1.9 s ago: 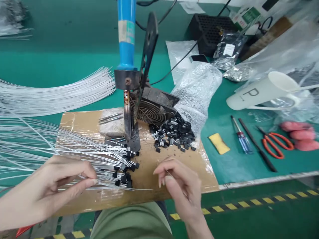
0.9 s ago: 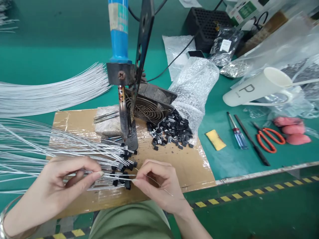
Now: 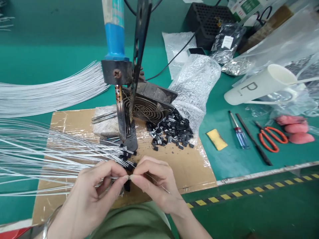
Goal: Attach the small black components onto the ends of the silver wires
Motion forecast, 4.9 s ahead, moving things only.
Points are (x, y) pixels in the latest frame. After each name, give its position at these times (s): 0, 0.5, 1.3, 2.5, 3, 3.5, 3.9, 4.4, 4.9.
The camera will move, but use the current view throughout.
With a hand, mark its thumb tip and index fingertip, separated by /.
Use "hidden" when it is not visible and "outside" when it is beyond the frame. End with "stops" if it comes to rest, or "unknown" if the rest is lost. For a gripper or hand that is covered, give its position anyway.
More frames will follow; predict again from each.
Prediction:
thin solder wire: (158, 182) (145, 158) (156, 172) (156, 170) (156, 170) (156, 171) (155, 172) (156, 171) (160, 168)
pair of silver wires: (115, 178) (110, 167) (111, 167) (112, 167) (112, 167) (112, 166) (112, 165) (112, 166) (113, 168)
left hand: (126, 175)/(125, 185) (118, 163)/(117, 171) (119, 164)/(120, 172) (118, 165)/(117, 170) (119, 166)/(119, 170) (120, 164)/(120, 168) (120, 163)/(119, 166) (119, 164)/(116, 166) (120, 166)/(117, 170)
right hand: (128, 178)/(134, 190) (154, 150)/(135, 163) (126, 164)/(124, 165) (130, 161)/(127, 165) (130, 160)/(128, 167) (131, 158)/(126, 162) (127, 161)/(126, 161) (128, 161)/(127, 163) (130, 162)/(130, 167)

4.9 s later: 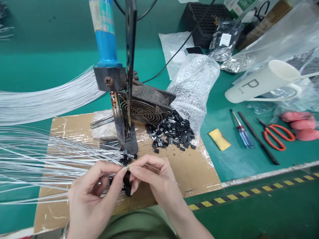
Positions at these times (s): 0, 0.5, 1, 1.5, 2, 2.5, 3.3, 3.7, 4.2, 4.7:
thin solder wire: (161, 172) (158, 173) (157, 173) (175, 169) (177, 175) (165, 177) (164, 179) stops
small black component: hidden hidden hidden (160, 147) (147, 158) (131, 161) (128, 163) stops
left hand: (121, 171)/(118, 175) (120, 169)/(119, 171) (121, 166)/(120, 168) (119, 166)/(120, 167) (119, 166)/(118, 169) (116, 166)/(115, 166) (116, 167)/(115, 168) (115, 166)/(115, 167) (121, 169)/(122, 174) (123, 167)/(123, 172)
right hand: (130, 167)/(131, 172) (130, 166)/(129, 169) (135, 164)/(130, 166) (161, 149)/(159, 149) (149, 155)/(143, 156) (134, 163)/(130, 163) (132, 165)/(129, 166) (133, 164)/(130, 165) (131, 163)/(129, 163) (130, 162)/(127, 163)

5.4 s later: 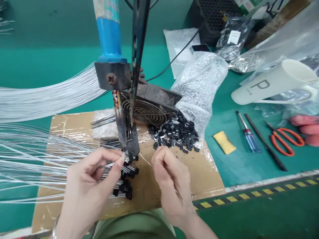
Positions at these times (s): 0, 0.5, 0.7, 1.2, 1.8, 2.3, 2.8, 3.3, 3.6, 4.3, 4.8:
thin solder wire: (152, 166) (156, 179) (155, 178) (154, 174) (153, 174) (153, 173) (152, 173) (152, 174) (152, 174) (151, 176) (149, 179)
pair of silver wires: (112, 163) (110, 159) (109, 158) stops
small black component: (127, 158) (127, 153) stops
left hand: (122, 159)/(123, 165) (121, 155)/(121, 159) (121, 153)/(120, 157) (121, 151)/(119, 155) (119, 152)/(118, 154) (119, 153)/(118, 156) (119, 152)/(118, 155) (118, 154)/(118, 156) stops
right hand: (156, 161)/(158, 177) (139, 164)/(144, 174) (138, 164)/(143, 173) (136, 161)/(143, 172) (134, 162)/(141, 172) (137, 160)/(142, 171) (135, 161)/(140, 171) (134, 161)/(139, 171) (134, 160)/(139, 171) (134, 162)/(138, 171) (133, 163)/(135, 171)

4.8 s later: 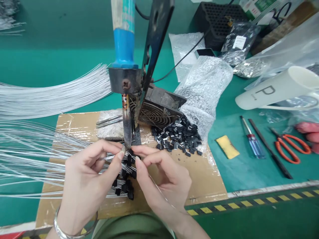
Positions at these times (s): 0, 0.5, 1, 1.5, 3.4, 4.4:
thin solder wire: (152, 179) (152, 180) (151, 180) (151, 180) (202, 159) (163, 179)
left hand: (122, 154)/(123, 157) (122, 154)/(124, 157) (121, 156)/(123, 158) (122, 156)/(123, 159) (61, 95)/(57, 93) unknown
right hand: (136, 163)/(139, 171) (136, 163)/(137, 170) (136, 163)/(136, 169) (136, 163)/(135, 169) (210, 152)/(193, 154) (154, 175)/(146, 182)

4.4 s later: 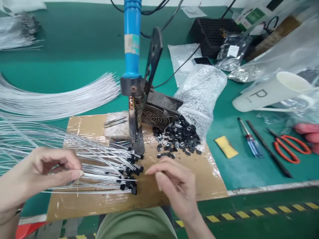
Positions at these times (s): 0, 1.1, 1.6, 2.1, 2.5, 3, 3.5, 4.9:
thin solder wire: (164, 174) (159, 180) (162, 179) (165, 176) (165, 177) (168, 174) (167, 176) (164, 175)
pair of silver wires: hidden (109, 176) (122, 173) (121, 171) stops
right hand: (156, 169)/(149, 177) (136, 175)/(140, 188) (141, 168)/(141, 177) (143, 164)/(136, 165) (139, 169)/(136, 169) (139, 170)/(139, 173) (140, 168)/(137, 172) (142, 165)/(139, 171)

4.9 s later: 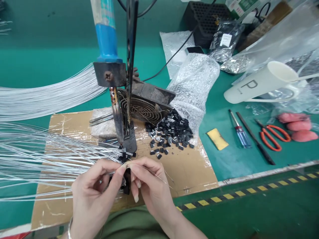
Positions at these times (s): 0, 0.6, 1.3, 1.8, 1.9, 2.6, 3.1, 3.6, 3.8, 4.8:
thin solder wire: (156, 174) (153, 174) (153, 175) (157, 174) (159, 172) (157, 173) (158, 174) (178, 181) (181, 175) (162, 178)
small black component: hidden hidden hidden hidden hidden hidden (159, 156) (158, 156) (155, 157) (127, 162)
left hand: (120, 169)/(119, 174) (121, 168)/(121, 171) (119, 166)/(118, 169) (119, 170)/(118, 173) (119, 171)/(119, 174) (120, 169)/(119, 171) (120, 167)/(120, 169) (121, 165)/(122, 165) (121, 165)/(121, 166) (123, 168)/(121, 174)
right hand: (132, 165)/(129, 171) (132, 164)/(129, 170) (128, 167)/(124, 167) (130, 167)/(129, 171) (130, 167)/(130, 172) (132, 165)/(129, 169) (145, 161)/(133, 163) (159, 157)/(158, 158) (156, 157)/(157, 158) (128, 162)/(126, 162)

